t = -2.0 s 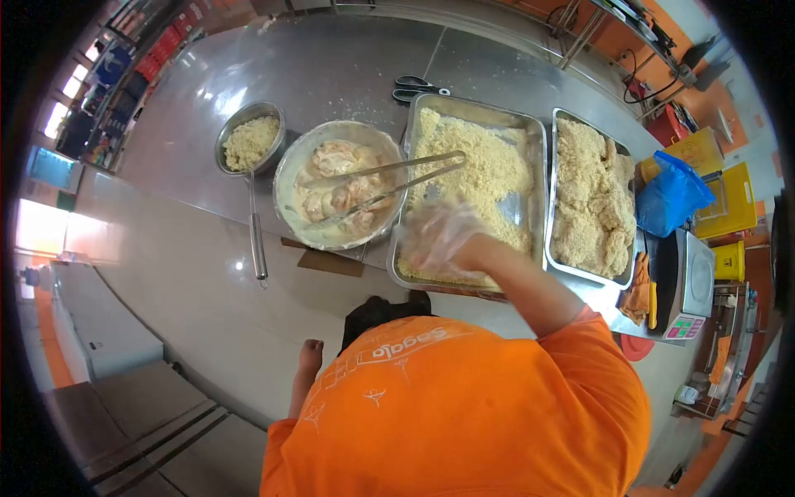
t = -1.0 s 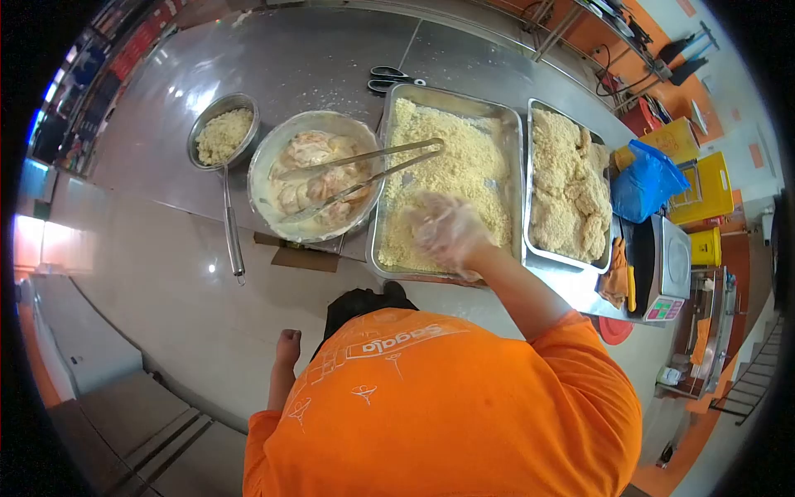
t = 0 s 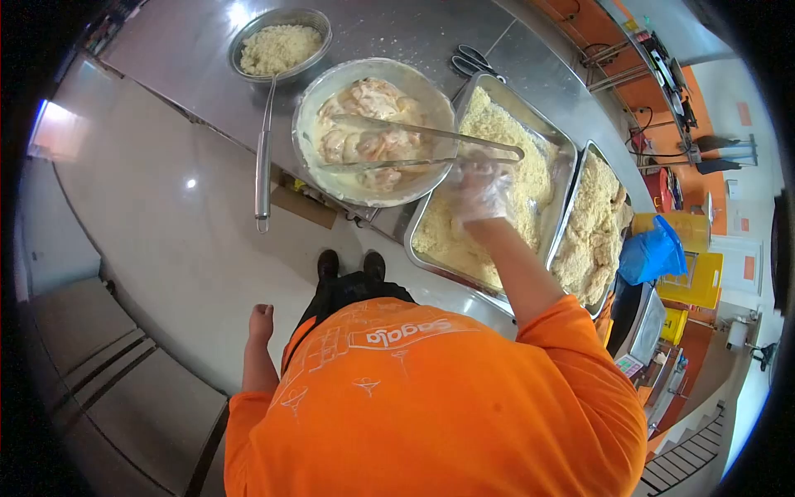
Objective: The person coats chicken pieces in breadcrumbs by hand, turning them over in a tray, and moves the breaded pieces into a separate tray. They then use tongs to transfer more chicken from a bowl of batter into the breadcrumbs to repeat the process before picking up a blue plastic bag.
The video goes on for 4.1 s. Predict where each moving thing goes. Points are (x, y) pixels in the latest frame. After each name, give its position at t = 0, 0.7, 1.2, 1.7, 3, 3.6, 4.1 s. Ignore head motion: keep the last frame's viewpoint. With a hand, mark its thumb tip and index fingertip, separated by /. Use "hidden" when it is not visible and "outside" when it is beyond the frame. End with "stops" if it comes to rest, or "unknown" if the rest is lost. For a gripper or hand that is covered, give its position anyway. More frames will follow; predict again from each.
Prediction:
breaded chicken piece: (472, 209) (484, 220) hidden hidden hidden hidden (486, 230)
left hand: (269, 306)/(266, 308) (269, 302)/(267, 304) (277, 271)/(273, 273) (331, 273)/(327, 275) (322, 253)/(324, 255) (258, 288)/(254, 294) (278, 263)/(274, 267)
right hand: (457, 187)/(463, 164) (474, 213)/(481, 188) (445, 212)/(445, 206) (521, 229)/(528, 214) (513, 209)/(518, 196) (487, 234)/(492, 218) (502, 222)/(503, 196)

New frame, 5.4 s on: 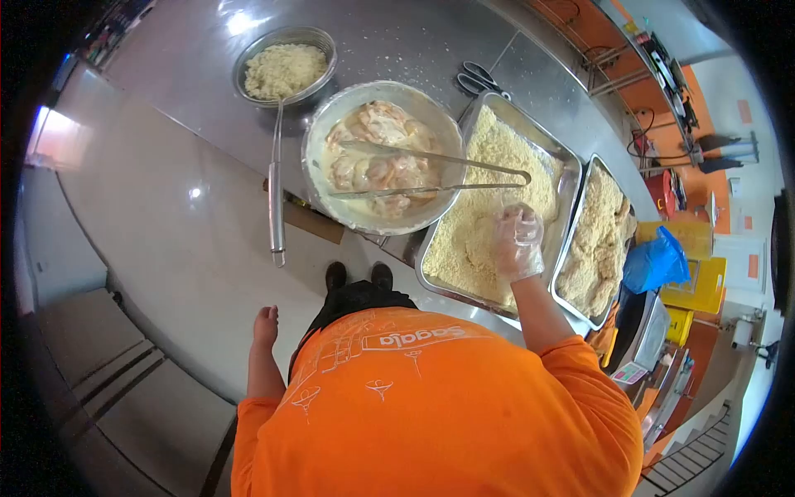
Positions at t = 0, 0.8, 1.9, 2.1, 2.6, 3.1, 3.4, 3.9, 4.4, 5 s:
breaded chicken piece: (488, 241) (490, 244) hidden hidden (489, 245) (489, 246) (494, 238) (487, 238) (494, 218) (494, 218)
right hand: (506, 214)/(507, 209) (498, 222)/(509, 213) (503, 252)/(499, 226) (495, 267)/(497, 232) (515, 245)/(517, 225) (491, 246)/(495, 232) (500, 250)/(503, 227) (494, 252)/(496, 228) (503, 293)/(496, 269) (496, 262)/(520, 230)

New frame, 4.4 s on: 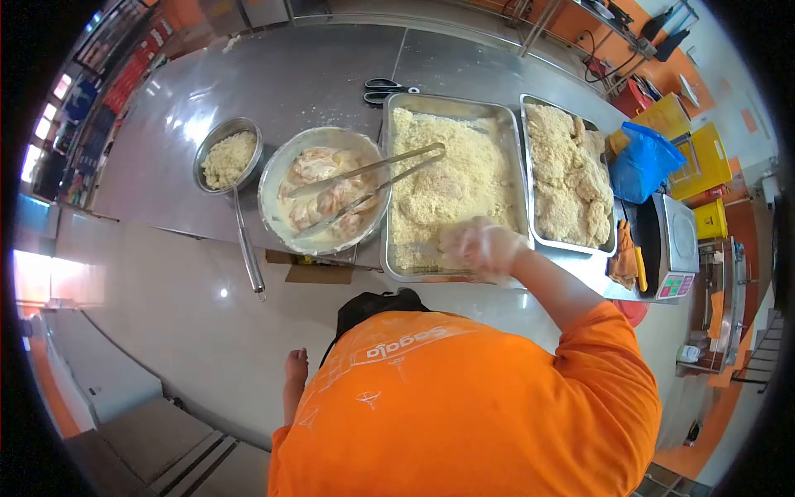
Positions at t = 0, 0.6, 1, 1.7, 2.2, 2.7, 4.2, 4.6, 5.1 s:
breaded chicken piece: (437, 196) (437, 196) (437, 196) (431, 203) (446, 203) (447, 204) (459, 199) hidden hidden
left hand: (301, 348)/(303, 353) (304, 347)/(305, 353) (306, 354)/(307, 359) (306, 364)/(306, 369) (303, 355)/(304, 359) (304, 356)/(304, 361) (312, 358)/(311, 363) (313, 367)/(315, 371) (314, 355)/(314, 361)
right hand: (470, 258)/(456, 239) (460, 234)/(463, 195) (458, 224)/(452, 206) (421, 210)/(433, 194) (450, 174)/(446, 160) (440, 180)/(449, 158) (457, 209)/(454, 188) (477, 250)/(468, 250) (477, 235)/(462, 225)

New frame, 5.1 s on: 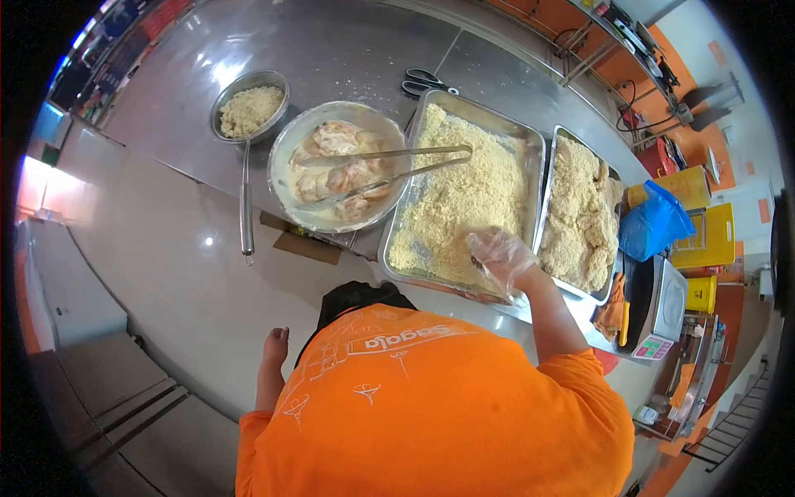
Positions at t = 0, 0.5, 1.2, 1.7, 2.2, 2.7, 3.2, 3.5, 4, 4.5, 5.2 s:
left hand: (286, 329)/(284, 334) (279, 328)/(278, 332) (288, 331)/(287, 337) (286, 328)/(288, 335) (293, 327)/(291, 333) (288, 334)/(286, 339) (292, 353)/(292, 358) (291, 339)/(291, 343) (283, 338)/(284, 344) (283, 329)/(282, 335) (277, 333)/(274, 337)
right hand: (481, 252)/(468, 238) (450, 178)/(449, 168) (429, 188)/(429, 173) (424, 170)/(427, 156) (459, 194)/(467, 179) (447, 208)/(454, 189) (438, 175)/(438, 165) (451, 171)/(454, 159) (408, 252)/(406, 225) (464, 270)/(458, 237) (471, 183)/(484, 161)

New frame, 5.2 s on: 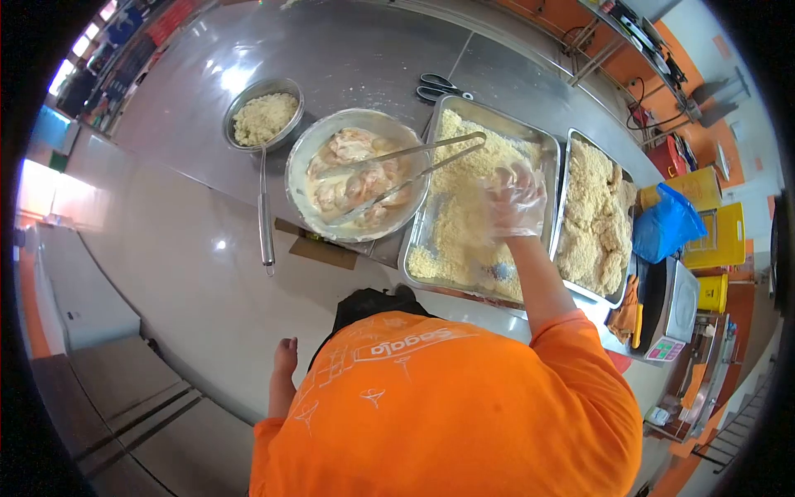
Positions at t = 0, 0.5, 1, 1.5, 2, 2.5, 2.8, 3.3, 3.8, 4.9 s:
breaded chicken piece: hidden hidden hidden (487, 200) (488, 205) (488, 217) (477, 199) (472, 199) (476, 212) (476, 212)
left hand: (294, 339)/(292, 343) (299, 341)/(297, 345) (298, 345)/(298, 348) (296, 342)/(297, 346) (301, 343)/(302, 348) (307, 345)/(307, 350) (307, 335)/(307, 338) (307, 347)/(307, 352) (298, 343)/(296, 347) (288, 322)/(286, 327)
right hand: (489, 190)/(501, 167) (462, 177)/(466, 158) (477, 175)/(483, 161) (485, 175)/(490, 173) (490, 181)/(496, 178) (479, 209)/(479, 201) (464, 191)/(466, 188) (457, 180)/(461, 175) (457, 279)/(440, 269) (519, 255)/(519, 244)

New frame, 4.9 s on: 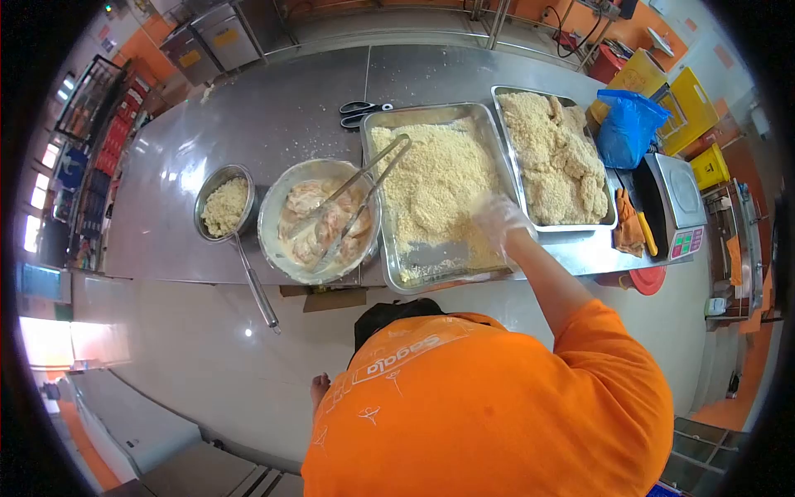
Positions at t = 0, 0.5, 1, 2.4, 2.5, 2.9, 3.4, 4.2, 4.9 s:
breaded chicken piece: (436, 206) (436, 206) (436, 206) (420, 186) (425, 189) (424, 200) (437, 190) (430, 194) (425, 205)
left hand: (325, 373)/(325, 378) (320, 377)/(321, 382) (338, 392)/(340, 397) (348, 393)/(348, 398) (351, 393)/(351, 398) (353, 392)/(355, 398) (343, 377)/(346, 383) (346, 376)/(352, 381) (352, 379)/(359, 382)
right hand: (492, 223)/(489, 214) (463, 268)/(444, 257) (438, 269)/(428, 268) (406, 182)/(402, 174) (405, 182)/(403, 175) (405, 214)/(396, 194) (417, 210)/(403, 186) (401, 210)/(392, 194) (398, 223)/(382, 200)

